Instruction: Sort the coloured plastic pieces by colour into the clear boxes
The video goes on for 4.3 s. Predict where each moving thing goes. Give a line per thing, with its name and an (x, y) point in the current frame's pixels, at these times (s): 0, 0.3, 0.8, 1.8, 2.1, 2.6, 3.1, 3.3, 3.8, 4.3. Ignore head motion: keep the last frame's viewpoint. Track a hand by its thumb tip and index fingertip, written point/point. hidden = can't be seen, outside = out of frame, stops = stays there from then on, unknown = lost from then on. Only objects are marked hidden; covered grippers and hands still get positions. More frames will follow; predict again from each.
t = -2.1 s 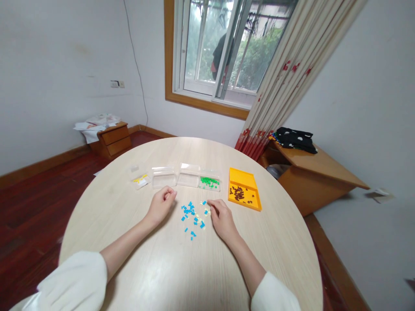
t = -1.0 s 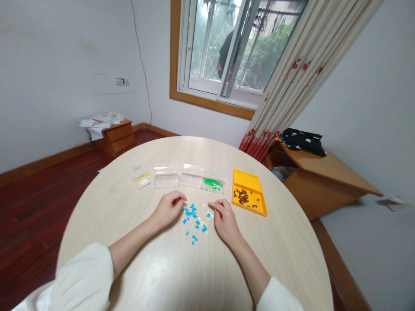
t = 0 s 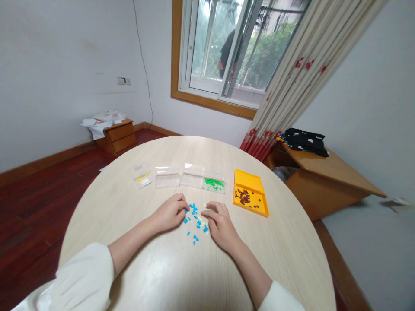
left hand: (184, 210)/(191, 213) (186, 214)/(195, 216) (185, 214)/(197, 214) (183, 221)/(197, 223) (183, 220)/(197, 223) (183, 223)/(196, 226) (184, 222)/(197, 224) (185, 227)/(200, 230) (184, 228)/(194, 234) (184, 231)/(200, 232)
right hand: (212, 218)/(199, 215) (208, 220)/(195, 217) (210, 219)/(198, 220) (212, 219)/(202, 223) (210, 221)/(197, 222) (210, 221)/(196, 220) (211, 221)/(201, 226) (212, 220)/(202, 225) (216, 222)/(208, 230) (217, 225)/(207, 233)

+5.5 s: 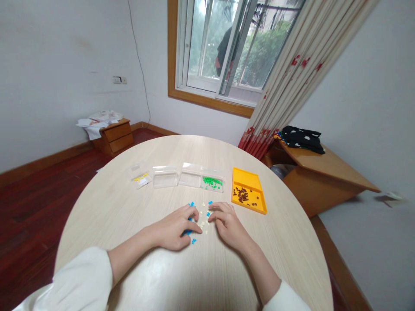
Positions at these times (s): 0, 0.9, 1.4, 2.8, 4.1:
left hand: (186, 237)/(201, 238) (185, 226)/(188, 233) (184, 226)/(198, 226) (184, 216)/(196, 212) (184, 219)/(192, 223)
right hand: (219, 219)/(208, 224) (213, 227)/(198, 229) (220, 216)/(208, 217) (220, 212)/(210, 204) (219, 216)/(207, 216)

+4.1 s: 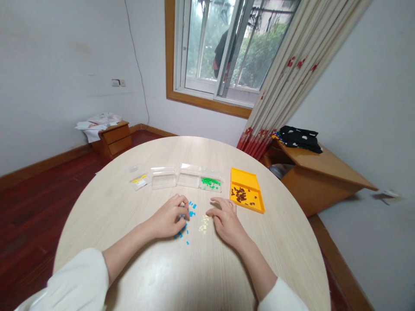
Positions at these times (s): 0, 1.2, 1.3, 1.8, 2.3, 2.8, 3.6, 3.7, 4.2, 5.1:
left hand: (182, 219)/(190, 223) (179, 239)/(191, 251) (179, 236)/(190, 246) (180, 230)/(191, 236) (179, 218)/(193, 216) (182, 215)/(193, 214) (186, 210)/(193, 203) (186, 212)/(194, 206) (196, 233)/(206, 219) (188, 211)/(195, 209)
right hand: (217, 215)/(205, 216) (213, 231)/(206, 241) (213, 229)/(205, 237) (212, 226)/(199, 228) (215, 220)/(201, 218) (219, 216)/(207, 211) (218, 215)/(206, 209) (218, 216)/(206, 212) (217, 215)/(204, 211) (211, 220)/(196, 212)

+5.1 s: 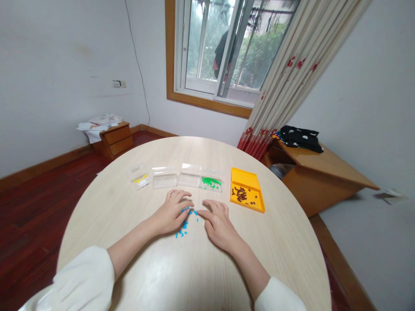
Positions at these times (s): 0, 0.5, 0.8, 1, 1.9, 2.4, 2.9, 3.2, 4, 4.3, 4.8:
left hand: (189, 211)/(196, 208) (192, 221)/(199, 219) (191, 224)/(195, 226) (188, 216)/(188, 220) (180, 235)/(191, 203) (186, 201)/(188, 198) (188, 200)/(188, 202) (191, 203)/(191, 205) (190, 203)/(191, 205) (189, 205)/(192, 207) (194, 221)/(199, 211)
right hand: (212, 220)/(197, 212) (220, 213)/(209, 206) (220, 213)/(209, 206) (220, 213)/(209, 207) (219, 214)/(207, 207) (216, 217)/(204, 214) (207, 222)/(203, 221) (212, 220)/(207, 221) (212, 209)/(212, 209) (220, 202)/(221, 198) (222, 202)/(221, 201)

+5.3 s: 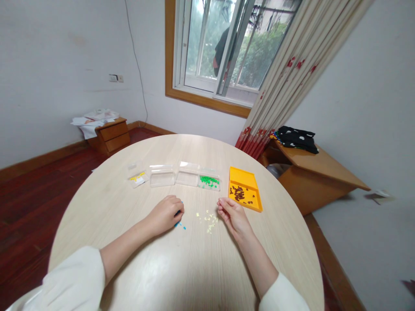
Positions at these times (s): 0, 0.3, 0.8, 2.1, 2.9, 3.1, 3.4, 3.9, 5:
blue plastic pieces: (179, 219) (181, 221) (177, 203) stops
pale yellow plastic pieces: (211, 220) (211, 220) (204, 210) (209, 208) (217, 200) (208, 207) (189, 220) stops
left hand: (187, 216)/(186, 220) (189, 227)/(190, 228) (190, 204)/(203, 214) (182, 203)/(191, 204) (183, 203)/(192, 205) (184, 203)/(196, 207) (186, 204)/(199, 211) (189, 215)/(195, 207) (188, 208)/(198, 212)
right hand: (220, 200)/(220, 201) (221, 200)/(220, 202) (203, 212)/(203, 207) (208, 207)/(208, 207) (215, 203)/(219, 199) (208, 210)/(211, 201) (202, 216)/(201, 207) (209, 212)/(205, 211) (204, 210)/(200, 211)

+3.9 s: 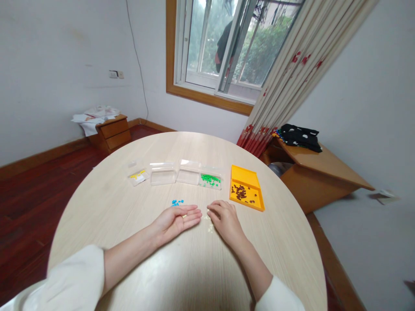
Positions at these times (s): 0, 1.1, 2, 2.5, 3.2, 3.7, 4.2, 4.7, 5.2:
pale yellow plastic pieces: (185, 217) (187, 219) (186, 217) (187, 220) hidden hidden (180, 216) (188, 225) (186, 223)
left hand: (190, 214)/(196, 206) (188, 206)/(199, 211) (187, 206)/(197, 209) (188, 206)/(201, 213) (186, 207)/(180, 212) (186, 206)/(179, 210) (186, 207)/(181, 210) (191, 210)/(202, 220) (190, 209)/(197, 216)
right hand: (210, 211)/(206, 210) (205, 209)/(201, 210) (209, 212)/(207, 214) (210, 211)/(204, 204) (204, 219)/(201, 216) (204, 216)/(201, 220) (220, 201)/(219, 200) (204, 213)/(200, 211) (214, 213)/(211, 213)

